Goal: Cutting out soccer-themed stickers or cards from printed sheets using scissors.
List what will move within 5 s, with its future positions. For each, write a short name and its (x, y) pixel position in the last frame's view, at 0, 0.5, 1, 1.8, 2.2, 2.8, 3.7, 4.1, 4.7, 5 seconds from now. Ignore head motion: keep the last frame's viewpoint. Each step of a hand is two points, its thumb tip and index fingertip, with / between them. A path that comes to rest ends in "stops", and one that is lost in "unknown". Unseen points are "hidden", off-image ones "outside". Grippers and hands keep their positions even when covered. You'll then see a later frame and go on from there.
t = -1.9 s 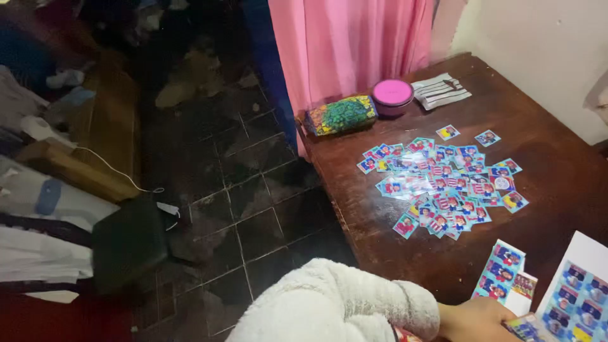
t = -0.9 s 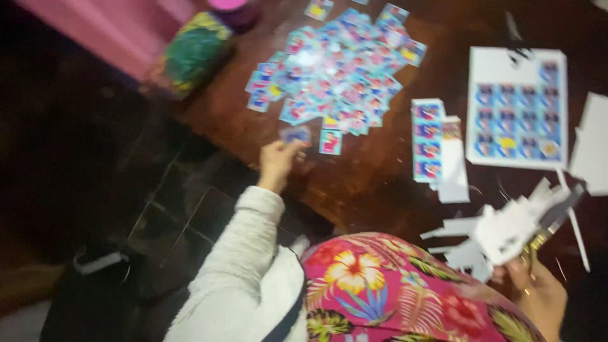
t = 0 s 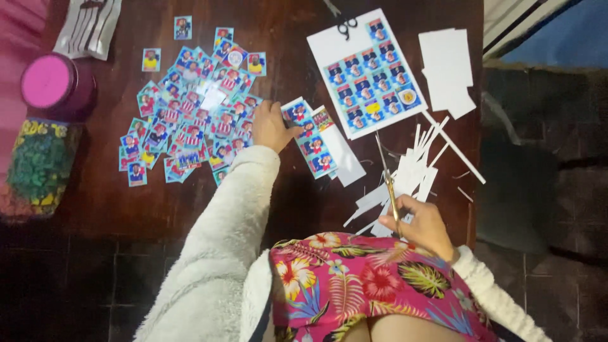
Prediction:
gold-handled scissors: (388, 178) (399, 161) (418, 102) (420, 183) (419, 182) (418, 185) (413, 182) (413, 184) (456, 179) (439, 166)
strip of blue-jersey player stickers: (310, 138) (309, 126) (328, 121) (358, 135) (353, 136) (355, 139) (357, 140) (360, 139) (375, 139) (371, 184)
left hand: (299, 132)/(278, 107) (287, 112)/(278, 101) (294, 129)/(295, 115) (401, 148)/(404, 134) (399, 156)/(405, 150) (402, 153)/(405, 147) (404, 154)/(405, 146) (403, 156)/(404, 148) (396, 175)/(400, 158) (325, 204)/(321, 190)
right hand: (383, 219)/(394, 213) (381, 195)/(391, 192) (379, 143)/(385, 139) (416, 224)/(404, 222) (416, 225)/(406, 224) (416, 228)/(406, 225) (404, 224)/(406, 228) (402, 224)/(405, 228) (427, 211)/(432, 213) (416, 191)/(429, 179)

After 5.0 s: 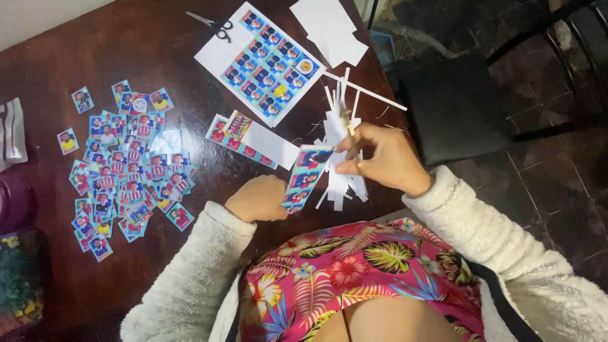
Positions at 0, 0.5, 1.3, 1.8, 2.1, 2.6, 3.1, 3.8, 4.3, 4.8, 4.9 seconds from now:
gold-handled scissors: (350, 135) (340, 127) (339, 155) (335, 152) (335, 153) (337, 152) (337, 152) (338, 152) (340, 152) (351, 148) (365, 145)
strip of blue-jersey player stickers: (306, 177) (302, 185) (244, 136) (252, 140) (252, 140) (254, 139) (255, 139) (256, 139) (260, 137) stops
left hand: (284, 210)/(276, 199) (262, 218)/(255, 206) (288, 130)/(283, 118) (298, 131)/(295, 119) (298, 132)/(294, 120) (301, 132)/(297, 120) (301, 134)/(297, 122) (302, 132)/(298, 119) (306, 132)/(300, 116) (308, 131)/(302, 118) (305, 136)/(301, 123)
right hand: (340, 166)/(348, 150) (340, 161)/(346, 156) (349, 195)/(347, 191) (347, 198)/(344, 190) (347, 199)/(344, 192) (348, 199)/(345, 190) (349, 199)/(345, 192) (347, 197)/(350, 196) (345, 194)/(350, 196) (350, 187)/(355, 191) (357, 180)/(360, 185)

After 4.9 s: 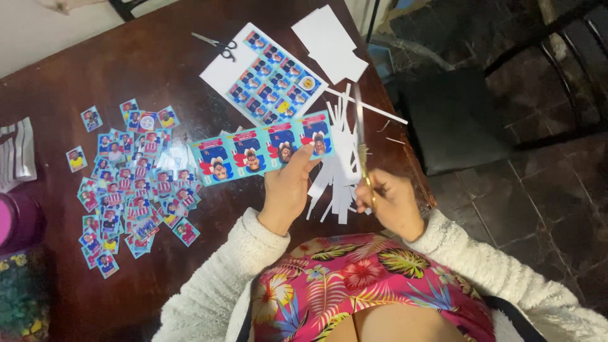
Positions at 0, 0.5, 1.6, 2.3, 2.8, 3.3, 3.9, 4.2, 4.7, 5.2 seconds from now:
gold-handled scissors: (363, 157) (296, 121) (168, 134) (221, 207) (239, 209) (249, 231) (243, 252) (239, 257) stops
strip of blue-jersey player stickers: (262, 149) (215, 205) (161, 250) (60, 268) (90, 241) (96, 238) (94, 246) (93, 251) (96, 251) (99, 251)
left hand: (305, 149)/(301, 137) (265, 223)/(256, 204) (156, 291)/(152, 278) (131, 295)/(121, 292) (161, 275)/(150, 272) (174, 265)/(126, 259) (184, 270)/(138, 268) (185, 273)/(135, 273) (186, 271)/(139, 272) (188, 270)/(141, 271)
right hand: (357, 191)/(360, 195) (298, 179)/(303, 170) (204, 171)/(201, 165) (247, 240)/(249, 232) (257, 249)/(263, 236) (273, 276)/(278, 257) (277, 306)/(278, 277) (275, 310)/(277, 280) stops

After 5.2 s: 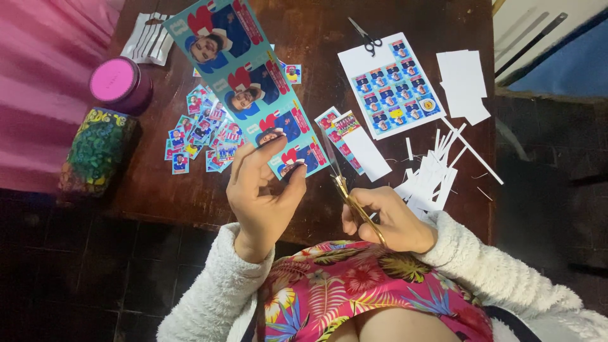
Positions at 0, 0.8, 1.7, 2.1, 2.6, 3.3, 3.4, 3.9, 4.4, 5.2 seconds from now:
strip of blue-jersey player stickers: (257, 106) (257, 109) (262, 108) (261, 109) (262, 108) (265, 110) (266, 110) (278, 112) (275, 112) (286, 112)
left hand: (301, 166)/(280, 140) (302, 168)/(280, 142) (306, 172)/(284, 143) (306, 172)/(284, 144) (304, 173)/(283, 147) (306, 176)/(286, 147) (306, 176)/(286, 147) (311, 179)/(293, 149) (309, 178)/(291, 149) (318, 181)/(302, 149)
right hand: (363, 236)/(353, 223) (357, 240)/(359, 229) (363, 241)/(358, 228) (349, 240)/(358, 228) (352, 239)/(357, 228) (349, 244)/(354, 227) (348, 243)/(354, 226) (355, 241)/(357, 229) (352, 241)/(355, 228) (344, 229)/(355, 223)

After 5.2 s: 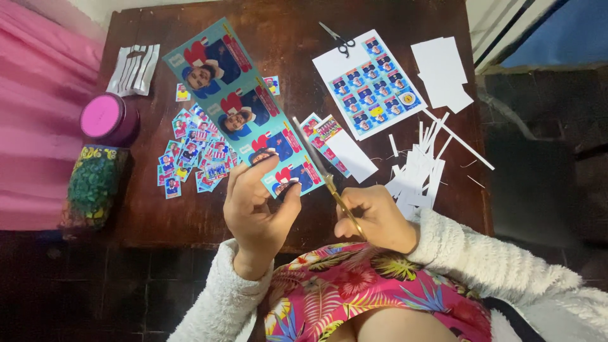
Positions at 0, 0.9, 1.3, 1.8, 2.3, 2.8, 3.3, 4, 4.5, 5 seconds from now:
gold-handled scissors: (329, 181) (442, 151) (455, 177) (459, 179) (555, 151) outside outside outside (553, 91) (354, 100)
strip of blue-jersey player stickers: (253, 126) (331, 120) (304, 125) (446, 146) (466, 158) (550, 172) (601, 195) (599, 193) (412, 120) (289, 156)
left hand: (299, 187)/(274, 160) (337, 178)/(337, 149) (314, 175)/(303, 150) (420, 180)/(417, 169) (428, 183)/(429, 179) (416, 177)/(413, 170) (425, 159)/(425, 154) (429, 167)/(422, 155) (355, 173)/(357, 165) (227, 223)/(227, 219)
right hand: (335, 230)/(347, 222) (423, 183)/(451, 171) (438, 200)/(492, 174) (454, 206)/(499, 176) (488, 176)/(503, 176) (562, 182)/(588, 189) outside outside (464, 124)/(490, 123) (339, 109)/(341, 107)

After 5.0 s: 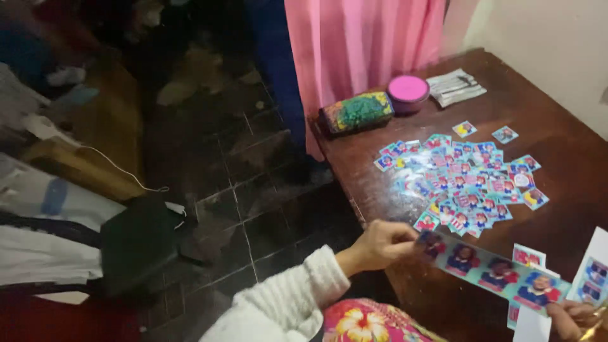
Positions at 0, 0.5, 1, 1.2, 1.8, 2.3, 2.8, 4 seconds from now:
gold-handled scissors: (599, 321) outside (597, 320) (585, 310) (456, 320) (446, 285) (449, 283) (443, 281)
strip of blue-jersey player stickers: (486, 269) (506, 275) (492, 264) (486, 274) (422, 215) (428, 232) (434, 237) (428, 237)
left hand: (413, 244)/(414, 243) (423, 252)/(426, 240) (433, 256)/(439, 246) (424, 250)/(432, 239) (388, 217)/(392, 204) (397, 229)/(402, 217) (399, 233)/(405, 221) (399, 234)/(405, 222)
right hand: (568, 303)/(572, 305) (575, 334)/(585, 339) unknown

